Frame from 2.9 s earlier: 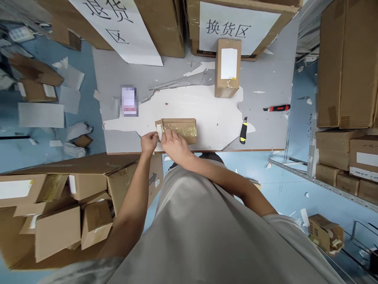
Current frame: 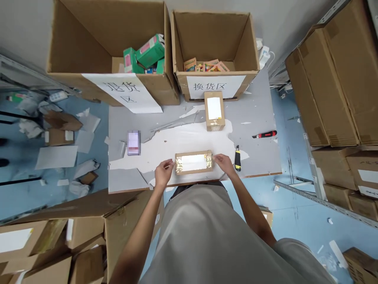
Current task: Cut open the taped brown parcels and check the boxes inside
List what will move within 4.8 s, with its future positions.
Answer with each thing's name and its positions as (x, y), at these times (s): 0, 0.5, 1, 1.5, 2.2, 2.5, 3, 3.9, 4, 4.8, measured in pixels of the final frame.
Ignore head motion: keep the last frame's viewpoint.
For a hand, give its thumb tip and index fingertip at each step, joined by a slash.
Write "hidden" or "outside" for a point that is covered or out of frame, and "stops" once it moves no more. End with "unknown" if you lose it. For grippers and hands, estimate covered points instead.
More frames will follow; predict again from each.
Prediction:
tall brown parcel with white label: (214, 110) (214, 109) (231, 111) stops
black and yellow utility knife: (237, 159) (237, 159) (237, 159) (234, 160) (190, 165) (190, 165) (207, 164) (231, 161) (231, 160) (226, 164)
left hand: (175, 160)/(173, 158) (212, 127)/(210, 120) (224, 131)/(222, 122) (182, 164)/(175, 153) (183, 167)/(185, 159) (185, 167)/(185, 158) (184, 166)/(185, 158) (185, 164)/(183, 160) (185, 164)/(183, 160) (177, 165)/(173, 161)

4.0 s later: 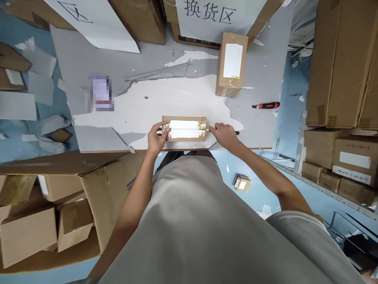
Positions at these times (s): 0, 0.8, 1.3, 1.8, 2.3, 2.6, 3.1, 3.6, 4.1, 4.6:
long taped brown parcel: (185, 129) (176, 129) (186, 128) (187, 129) stops
black and yellow utility knife: (223, 130) (216, 133) (211, 135) (210, 134) (178, 138) (176, 137) (175, 141) stops
left hand: (169, 129)/(167, 124) (158, 129)/(155, 124) (171, 131)/(169, 126) (174, 121)/(175, 117) (177, 120)/(177, 117) (177, 121)/(177, 118) (174, 118)/(177, 117) (172, 117)/(175, 116) (176, 121)/(176, 116) (175, 120)/(176, 119)
right hand: (219, 132)/(212, 131) (210, 127)/(210, 129) (198, 129)/(204, 133) (202, 134)/(204, 134) (175, 141)/(179, 129) (174, 139)/(178, 128) (177, 145)/(178, 139) (179, 148)/(177, 144) (177, 145)/(179, 143) (178, 144)/(179, 144)

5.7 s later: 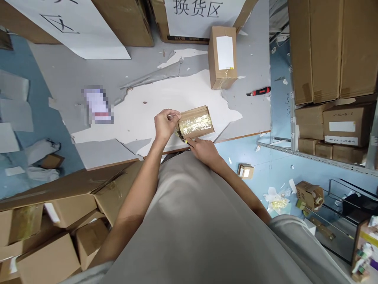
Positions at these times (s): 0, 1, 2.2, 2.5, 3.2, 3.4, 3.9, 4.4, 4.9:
long taped brown parcel: (196, 124) (197, 125) (198, 123) (198, 125) (189, 128) (184, 131) (190, 129) stops
black and yellow utility knife: (186, 141) (218, 128) (219, 125) (218, 128) (230, 130) (212, 125) (214, 126) (187, 134) (183, 133)
left hand: (179, 116)/(179, 115) (214, 133)/(216, 119) (214, 133)/(216, 122) (214, 134)/(214, 123) (203, 139)/(199, 127) (190, 145)/(184, 134) (178, 135)/(171, 132) (180, 138)/(174, 129) (179, 136)/(175, 128)
right hand: (192, 146)/(187, 139) (219, 130)/(217, 123) (222, 132)/(219, 132) (221, 134)/(219, 133) (225, 125)/(222, 129) (208, 120)/(209, 124) (212, 122)/(212, 127) (188, 136)/(185, 132) (189, 134)/(184, 133)

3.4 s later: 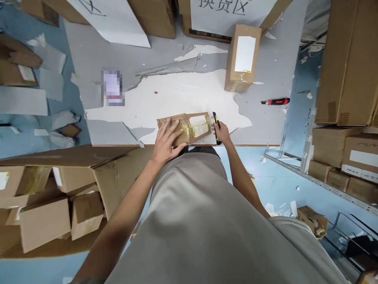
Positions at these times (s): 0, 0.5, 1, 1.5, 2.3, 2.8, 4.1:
long taped brown parcel: (185, 129) (192, 127) (193, 129) (192, 129) (196, 128) (188, 126) (200, 123)
black and yellow utility knife: (217, 128) (217, 129) (188, 132) (184, 130) (232, 130) (230, 126) (219, 125)
left hand: (188, 144)/(184, 131) (179, 131)/(173, 127) (181, 134)/(178, 124) (181, 132)/(179, 124) (180, 131)/(177, 122) (173, 129)/(168, 120) (187, 115)/(188, 113)
right hand: (213, 121)/(214, 126) (216, 124)/(215, 129) (188, 134)/(187, 130) (189, 132)/(186, 130) (228, 131)/(223, 130) (222, 123)/(225, 127) (212, 127)/(214, 124)

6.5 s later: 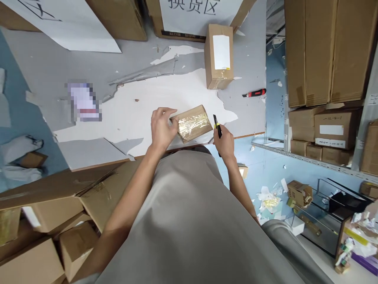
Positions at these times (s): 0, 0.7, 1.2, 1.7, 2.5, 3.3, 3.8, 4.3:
long taped brown parcel: (193, 124) (192, 126) (191, 127) (193, 126) (182, 131) (172, 130) (181, 124) (182, 126)
left hand: (180, 118)/(181, 113) (208, 132)/(209, 122) (206, 132)/(209, 121) (208, 130)/(210, 120) (190, 137)/(193, 124) (156, 141)/(153, 132) (164, 131)/(161, 127) unknown
right hand: (216, 128)/(213, 131) (214, 130)/(212, 121) (214, 129)/(213, 122) (216, 131)/(214, 130) (222, 129)/(219, 127) (194, 125)/(193, 125) (199, 123)/(200, 125) (197, 129)/(197, 128)

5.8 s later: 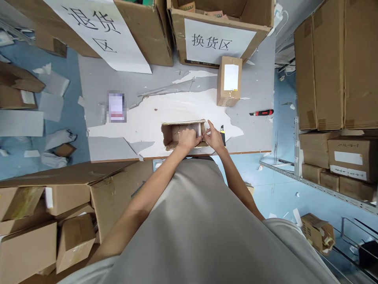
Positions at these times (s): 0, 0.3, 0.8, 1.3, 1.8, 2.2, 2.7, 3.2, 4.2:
long taped brown parcel: (185, 135) (186, 134) (186, 137) hidden hidden hidden (163, 157) stops
white foam wrap: hidden (193, 134) (184, 132) (188, 132) (184, 145) (181, 144) (195, 117) (192, 124) (188, 135)
flat pink box: hidden hidden (178, 125) (192, 123) (189, 129) (189, 135) (229, 123) (202, 137) (197, 143)
left hand: (201, 137)/(193, 137) (189, 135)/(186, 134) (173, 133)/(174, 133) (179, 132)/(180, 128) (178, 131)/(181, 131) (173, 136)/(175, 137) (168, 135)/(176, 140) unknown
right hand: (205, 133)/(207, 120) (205, 133)/(206, 121) (205, 129)/(205, 120) (196, 148)/(183, 147) (208, 122)/(204, 109) (193, 135)/(198, 122) (232, 130)/(234, 128) (207, 139)/(200, 136) (203, 143)/(200, 143)

